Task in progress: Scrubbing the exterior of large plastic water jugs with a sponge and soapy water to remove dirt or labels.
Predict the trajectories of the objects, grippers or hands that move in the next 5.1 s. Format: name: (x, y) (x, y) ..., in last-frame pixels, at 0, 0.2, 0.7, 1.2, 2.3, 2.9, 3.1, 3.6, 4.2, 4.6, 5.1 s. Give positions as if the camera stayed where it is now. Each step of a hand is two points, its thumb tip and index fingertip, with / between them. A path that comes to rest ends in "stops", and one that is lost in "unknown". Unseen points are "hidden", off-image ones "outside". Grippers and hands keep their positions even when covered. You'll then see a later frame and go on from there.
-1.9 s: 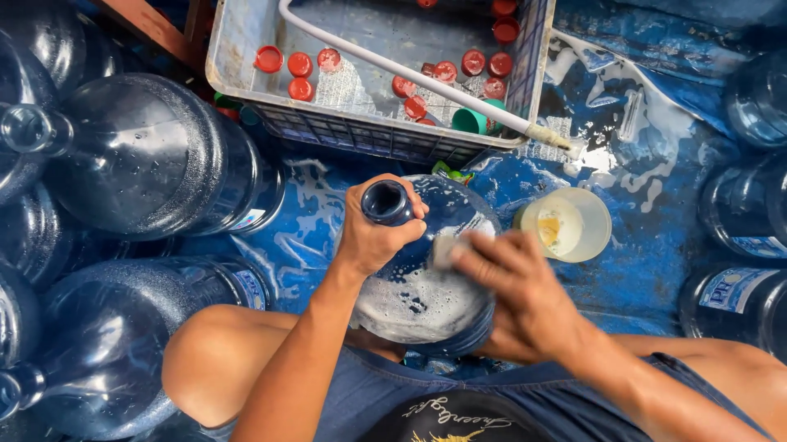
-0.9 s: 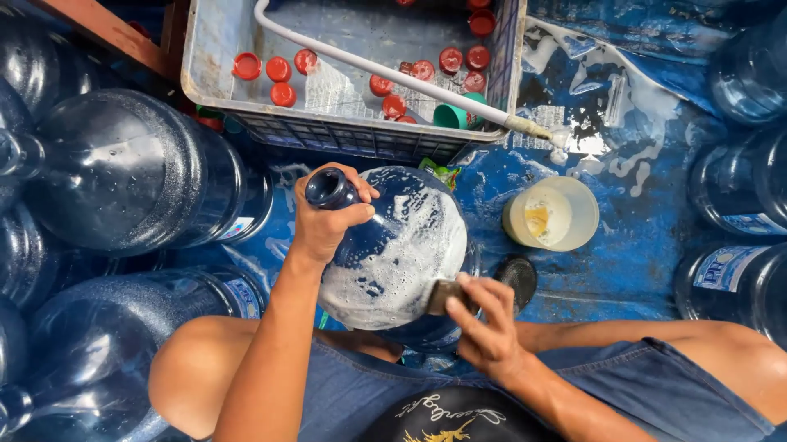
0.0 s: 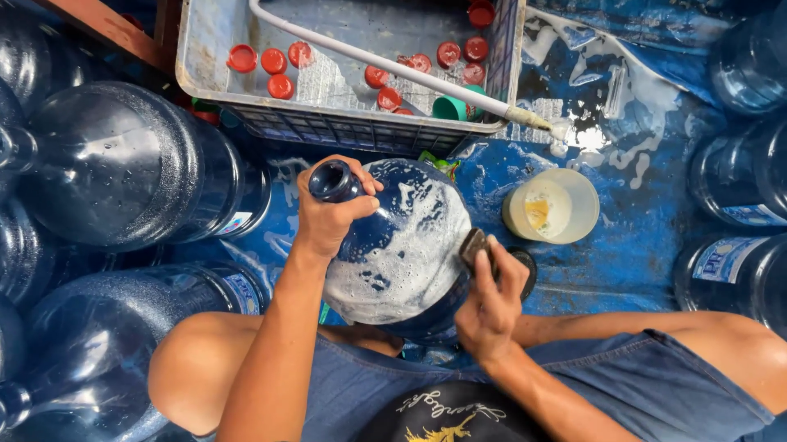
small dark scrub brush: (475, 248) (414, 323) (480, 254) (447, 236) (413, 258) (480, 282) (479, 251) (445, 306) (485, 231) (460, 251) (445, 289)
left hand: (378, 200)/(366, 186) (375, 204)/(363, 186) (384, 228)/(370, 209) (397, 235)/(384, 217) (393, 236)/(386, 214) (395, 198)/(364, 184) (386, 198)/(370, 190) (371, 186)/(357, 179) (391, 201)/(373, 185) (391, 203)/(375, 186) (398, 214)/(378, 195)
right hand: (480, 275)/(482, 254) (434, 339)/(421, 330) (495, 281)/(484, 256) (495, 272)/(453, 238) (487, 302)/(420, 259) (490, 294)/(485, 277) (485, 279)/(484, 260) (464, 328)/(456, 311) (497, 267)/(490, 240) (483, 280)/(467, 260) (486, 310)/(452, 292)

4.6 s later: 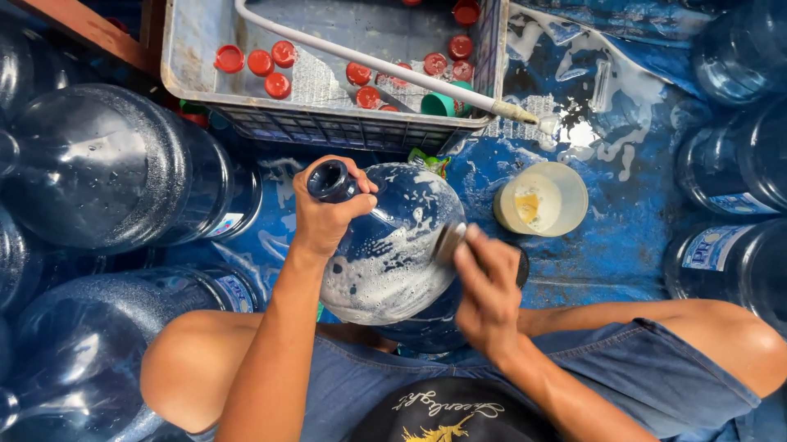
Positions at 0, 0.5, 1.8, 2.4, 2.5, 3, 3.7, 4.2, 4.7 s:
small dark scrub brush: (449, 244) (435, 282) (399, 232) (477, 216) (470, 249) (455, 269) (409, 268) (444, 176) (477, 205)
left hand: (379, 199)/(363, 182) (386, 210)/(366, 190) (385, 213)/(368, 193) (386, 211)/(366, 192) (381, 211)/(364, 193) (374, 233)/(364, 210) (378, 243)/(367, 215) (381, 242)/(369, 213) (377, 196)/(364, 182)
right hand: (472, 273)/(455, 253) (476, 302)/(442, 285) (459, 261)/(391, 228) (484, 240)/(490, 210) (477, 269)/(481, 244) (484, 300)/(468, 271) (477, 291)/(413, 264) (484, 200)/(445, 173) (484, 232)/(488, 197)

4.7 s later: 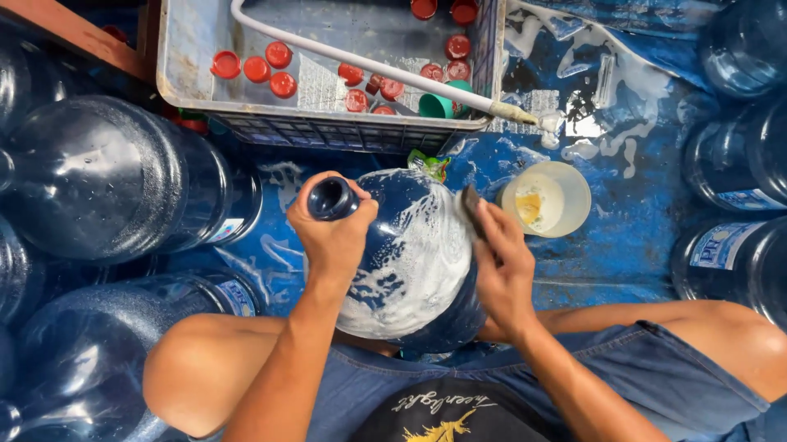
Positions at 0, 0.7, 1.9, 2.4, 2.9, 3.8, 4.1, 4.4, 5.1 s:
large blue plastic water jug: (401, 257) (392, 257) (389, 265) (383, 257) (388, 254) (391, 248) (393, 239) (406, 235) (422, 229)
small dark scrub brush: (472, 211) (469, 218) (379, 171) (459, 232) (441, 228) (454, 188) (428, 294) (544, 191) (516, 199)
left hand: (370, 204)/(356, 190) (377, 213)/(355, 195) (388, 228)/(370, 211) (376, 226)/(361, 212) (381, 224)/(358, 211) (369, 211)/(351, 198) (357, 198)/(335, 182) (348, 212)/(311, 199) (388, 252)/(358, 205)
right hand: (480, 238)/(483, 204) (482, 241)/(479, 214) (411, 193)/(366, 173) (491, 268)/(466, 234) (467, 254)/(443, 222) (461, 211)/(455, 176) (461, 337)/(439, 302) (553, 203)/(547, 184) (530, 216)/(529, 190)

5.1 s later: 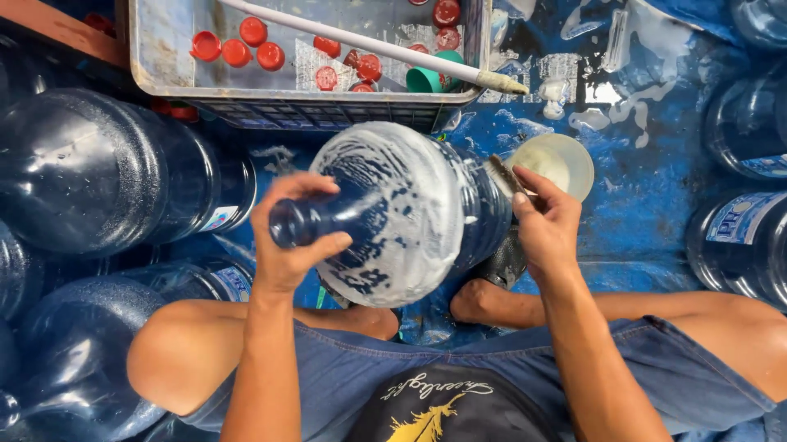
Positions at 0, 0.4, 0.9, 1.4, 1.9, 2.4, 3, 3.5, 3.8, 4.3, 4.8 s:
large blue plastic water jug: (393, 215) (394, 222) (388, 216) (375, 220) (374, 230) (370, 237) (375, 223) (368, 230) (367, 236) (369, 234) (372, 226)
small dark scrub brush: (504, 177) (551, 157) (535, 161) (463, 206) (449, 177) (442, 208) (466, 207) (437, 224) (436, 224) (451, 218) (467, 221)
left hand: (357, 241)/(323, 192) (330, 194)/(290, 188) (329, 208)/(300, 213) (304, 218)/(272, 224) (317, 224)/(286, 231) (307, 235)/(273, 243) (333, 226)/(288, 208) (312, 230)/(275, 230) (312, 233)/(274, 238) (318, 224)/(282, 232) (315, 215)/(288, 223)
right hand: (519, 195)/(518, 167) (561, 172)/(561, 154) (548, 173)/(544, 154) (462, 235)/(469, 200) (460, 206)/(457, 170) (454, 240)/(447, 199) (464, 237)/(473, 200) (437, 259)/(444, 214) (437, 258)/(446, 212) (450, 251)/(457, 209) (461, 247)/(473, 210)

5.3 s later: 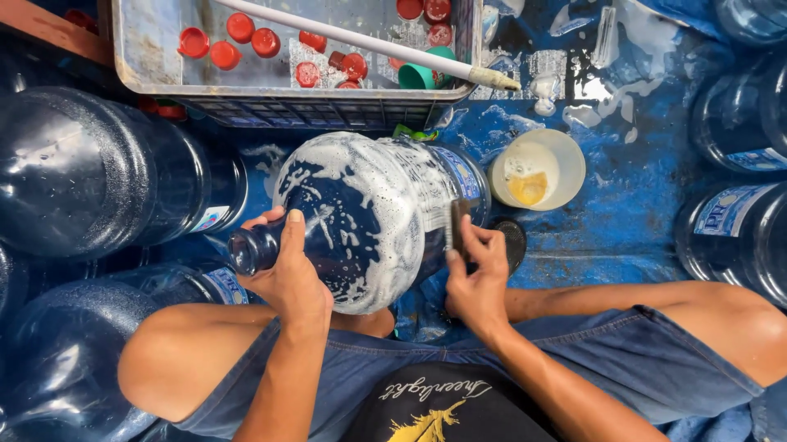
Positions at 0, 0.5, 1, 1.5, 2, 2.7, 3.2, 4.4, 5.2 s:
large blue plastic water jug: (366, 221) (363, 212) (362, 210) (363, 225) (368, 238) (374, 227) (388, 239) (359, 235) (369, 236)
small dark scrub brush: (459, 226) (438, 249) (445, 220) (450, 180) (435, 169) (464, 192) (435, 157) (410, 238) (432, 168)
left hand: (298, 212)/(272, 226) (299, 205)/(269, 218) (302, 206)/(270, 218) (311, 227)/(274, 240) (322, 234)/(285, 246) (318, 214)/(284, 224) (348, 236)/(316, 238) (276, 223)/(247, 235) (310, 209)/(277, 216)
right hand: (453, 252)/(466, 215) (435, 281)/(445, 239) (439, 250)/(451, 206) (456, 212)/(456, 174) (452, 196)/(439, 157) (465, 225)/(466, 186) (445, 174)/(428, 149) (414, 272)/(412, 226) (450, 195)/(438, 159)

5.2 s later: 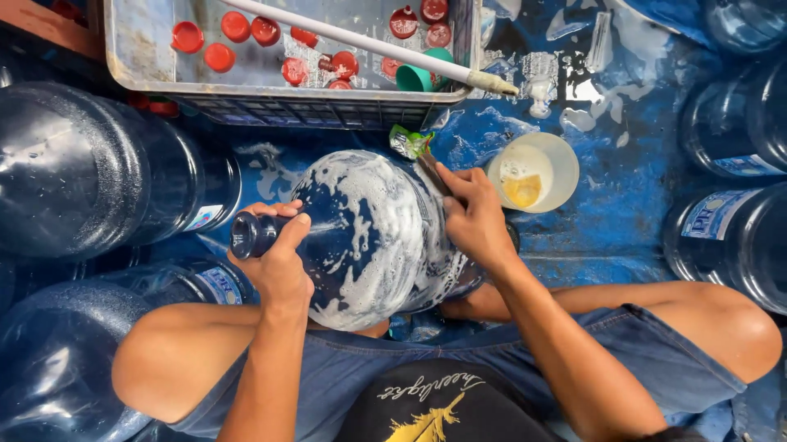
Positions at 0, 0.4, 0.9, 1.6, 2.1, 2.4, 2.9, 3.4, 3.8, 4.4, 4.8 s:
large blue plastic water jug: (369, 239) (358, 229) (360, 229) (375, 230) (366, 229) (359, 229) (369, 236) (378, 240) (377, 241) (387, 227) (376, 212)
small dark scrub brush: (433, 173) (422, 188) (439, 211) (425, 157) (428, 224) (430, 221) (432, 186) (418, 166) (443, 223) (515, 179) (506, 172)
left hand: (311, 211)/(278, 218) (286, 202)/(254, 203) (287, 207)/(253, 204) (318, 228)/(284, 220) (298, 232)/(260, 220) (293, 228)/(256, 215) (325, 236)/(292, 224) (328, 241)/(296, 229) (324, 247)/(289, 232) (315, 209)/(276, 208) (285, 186)/(250, 186)
right hand: (450, 200)/(439, 164) (448, 211)/(428, 180) (442, 235)/(446, 201) (435, 181)/(421, 154) (440, 254)/(429, 223) (453, 244)/(435, 213) (444, 222)/(432, 181) (425, 192)/(403, 156) (445, 255)/(449, 208) (518, 191)/(528, 179) (519, 193)/(518, 161)

